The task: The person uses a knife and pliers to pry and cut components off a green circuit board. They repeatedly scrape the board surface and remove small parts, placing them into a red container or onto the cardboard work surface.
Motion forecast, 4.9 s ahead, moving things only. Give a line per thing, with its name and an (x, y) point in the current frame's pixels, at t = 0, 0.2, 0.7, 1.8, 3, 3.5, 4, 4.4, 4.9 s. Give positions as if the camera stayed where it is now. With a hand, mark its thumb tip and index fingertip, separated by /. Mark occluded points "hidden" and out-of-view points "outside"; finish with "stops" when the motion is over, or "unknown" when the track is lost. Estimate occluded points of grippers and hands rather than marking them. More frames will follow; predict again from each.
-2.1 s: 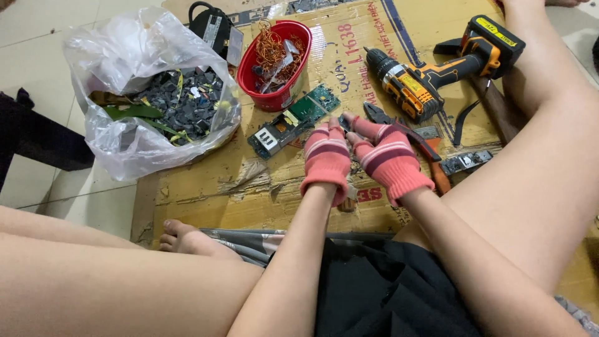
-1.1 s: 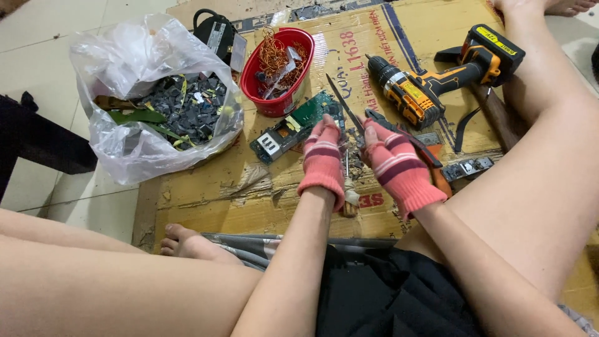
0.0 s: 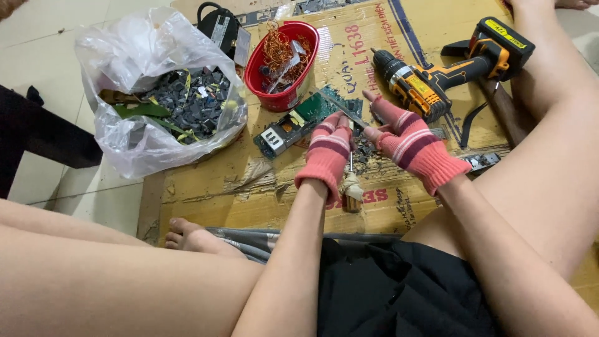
small knife with steel blade: (350, 116) (349, 115) (351, 116) (348, 115) (339, 132) (368, 106) (346, 127) (357, 106) (357, 99)
small circuit board piece with yellow transformer: (353, 111) (353, 110) (354, 112) (358, 116) (353, 125) (357, 126) (358, 127) (359, 130) (353, 119)
left hand: (347, 117)/(348, 115) (349, 117)/(348, 115) (352, 120)/(352, 117) (358, 120)/(355, 117) (348, 117)/(357, 131) (352, 116)/(355, 135) (350, 118)/(360, 135) (351, 118)/(355, 133) (347, 113)/(351, 121)
right hand: (363, 130)/(364, 91) (366, 132)/(362, 98) (360, 131)/(362, 99) (368, 133)/(361, 105) (358, 145)/(352, 102) (373, 123)/(369, 107) (365, 148)/(361, 105) (368, 136)/(362, 112) (370, 130)/(368, 108)

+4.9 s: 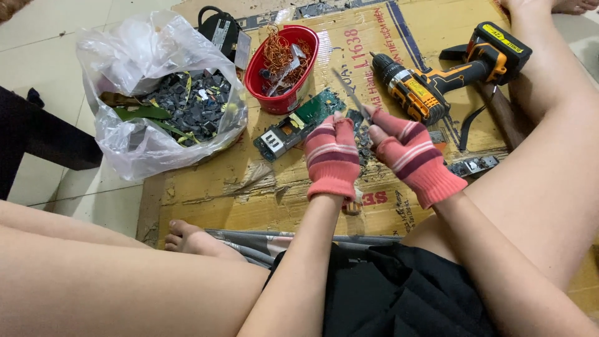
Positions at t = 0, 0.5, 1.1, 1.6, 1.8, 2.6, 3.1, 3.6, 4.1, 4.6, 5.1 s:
small knife with steel blade: (356, 100) (395, 87) (375, 91) (357, 101) (353, 118) (358, 109) (353, 111) (355, 101) stops
small circuit board piece with yellow transformer: (352, 120) (363, 106) (365, 110) (366, 114) (365, 122) (360, 115) (361, 120) stops
left hand: (346, 114)/(350, 122) (371, 113)/(357, 106) (371, 119)/(354, 108) (371, 124)/(366, 111) (371, 130)/(357, 120) (362, 117)/(355, 111) (355, 120)/(355, 116) (364, 123)/(359, 114) (346, 119)/(350, 123) (348, 119)/(347, 110) (348, 120)/(349, 117)
right hand: (369, 131)/(367, 109) (399, 108)/(389, 107) (392, 112)/(376, 106) (383, 129)/(367, 121) (387, 144)/(370, 128) (370, 125)/(367, 103) (367, 132)/(364, 113) (367, 130)/(372, 115) (366, 129)/(360, 114) (365, 128)/(363, 115) (371, 129)/(371, 120)

